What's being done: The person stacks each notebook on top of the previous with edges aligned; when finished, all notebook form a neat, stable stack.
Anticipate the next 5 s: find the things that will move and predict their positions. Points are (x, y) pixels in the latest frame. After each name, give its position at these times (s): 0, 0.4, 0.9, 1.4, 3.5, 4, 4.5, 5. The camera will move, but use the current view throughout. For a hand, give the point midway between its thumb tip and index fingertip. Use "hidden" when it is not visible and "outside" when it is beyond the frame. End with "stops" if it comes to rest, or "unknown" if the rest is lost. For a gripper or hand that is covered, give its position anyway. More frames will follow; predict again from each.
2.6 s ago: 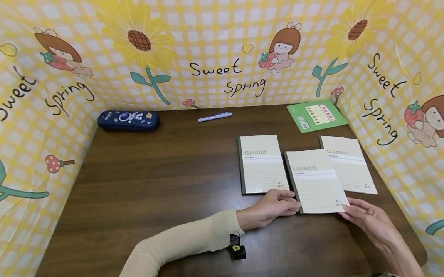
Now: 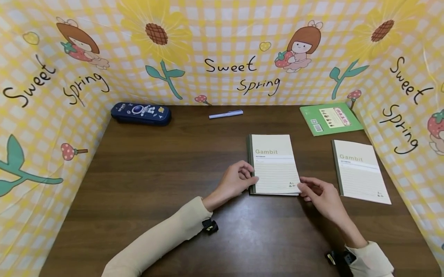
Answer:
cream Gambit notebook: (361, 171) (361, 171) (361, 171) (361, 171) (359, 169) (357, 163) (342, 158) (316, 155)
left hand: (249, 175) (274, 174) (317, 181) (327, 169) (329, 176) (323, 175) (309, 172) (285, 171)
right hand: (291, 181) (315, 175) (350, 179) (374, 186) unknown

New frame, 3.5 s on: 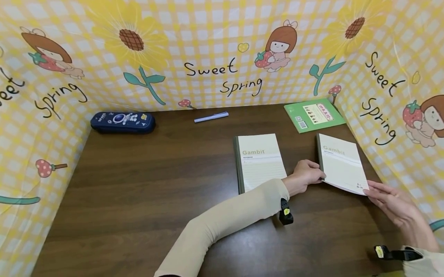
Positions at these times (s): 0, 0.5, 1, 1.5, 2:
cream Gambit notebook: (342, 164) (339, 158) (324, 154) (300, 152) (272, 155)
left hand: (315, 173) (309, 172) (295, 170) (272, 170) (248, 175)

